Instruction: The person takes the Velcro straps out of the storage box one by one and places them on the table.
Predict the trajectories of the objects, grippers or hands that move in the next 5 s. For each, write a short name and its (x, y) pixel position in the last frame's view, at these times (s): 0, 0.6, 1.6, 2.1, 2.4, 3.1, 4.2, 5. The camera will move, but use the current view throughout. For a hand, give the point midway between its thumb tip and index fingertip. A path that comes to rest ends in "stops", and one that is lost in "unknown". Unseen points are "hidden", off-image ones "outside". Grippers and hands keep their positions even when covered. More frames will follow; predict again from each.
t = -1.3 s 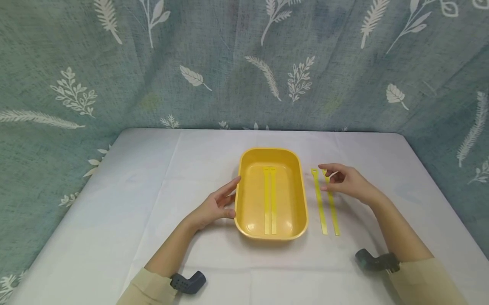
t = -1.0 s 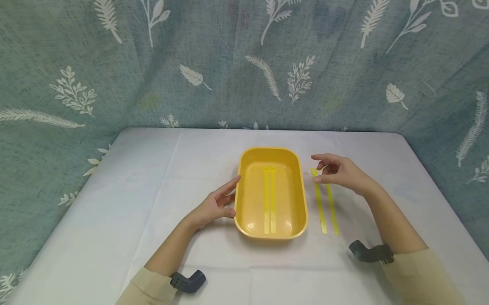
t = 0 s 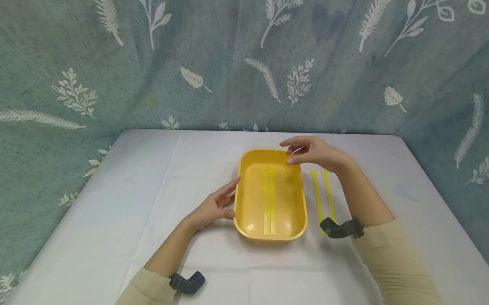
yellow Velcro strap: (267, 201) (267, 201) (267, 201) (265, 201) (264, 204) (262, 205) (258, 190) (265, 182)
right hand: (274, 154) (252, 159) (253, 175) (252, 178) (249, 177) (246, 184) (242, 165) (245, 160)

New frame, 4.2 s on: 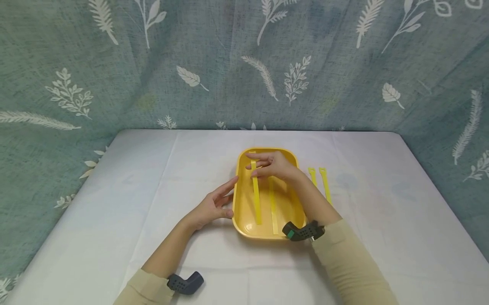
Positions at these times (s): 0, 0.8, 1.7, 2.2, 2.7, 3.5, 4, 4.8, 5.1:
yellow Velcro strap: (256, 189) (263, 181) (284, 167) (306, 171) (327, 182) (341, 199) stops
right hand: (240, 164) (243, 159) (268, 145) (290, 149) (311, 162) (326, 179) (325, 183) stops

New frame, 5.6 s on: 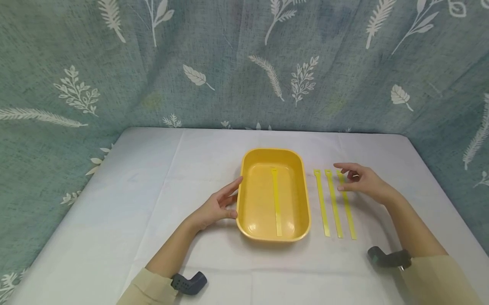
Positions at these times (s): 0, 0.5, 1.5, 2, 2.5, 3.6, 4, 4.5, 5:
yellow Velcro strap: (277, 202) (277, 202) (277, 202) (277, 202) (278, 202) (264, 200) (260, 198) (258, 193) (258, 185)
right hand: (325, 176) (309, 166) (275, 164) (262, 174) (263, 176) (250, 178) (249, 173) (244, 164) (244, 161)

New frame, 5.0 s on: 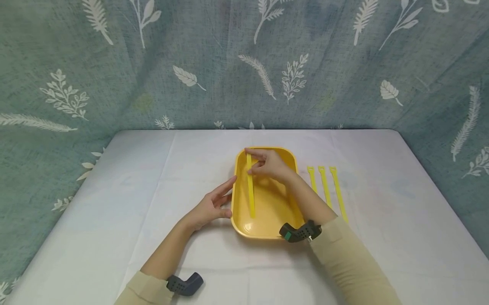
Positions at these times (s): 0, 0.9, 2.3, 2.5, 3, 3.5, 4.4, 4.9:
yellow Velcro strap: (251, 184) (251, 176) (293, 162) (305, 161) (331, 165) (348, 181) (357, 201) (353, 202)
right hand: (237, 160) (239, 155) (281, 142) (293, 141) (318, 144) (333, 160) (339, 180) (337, 181)

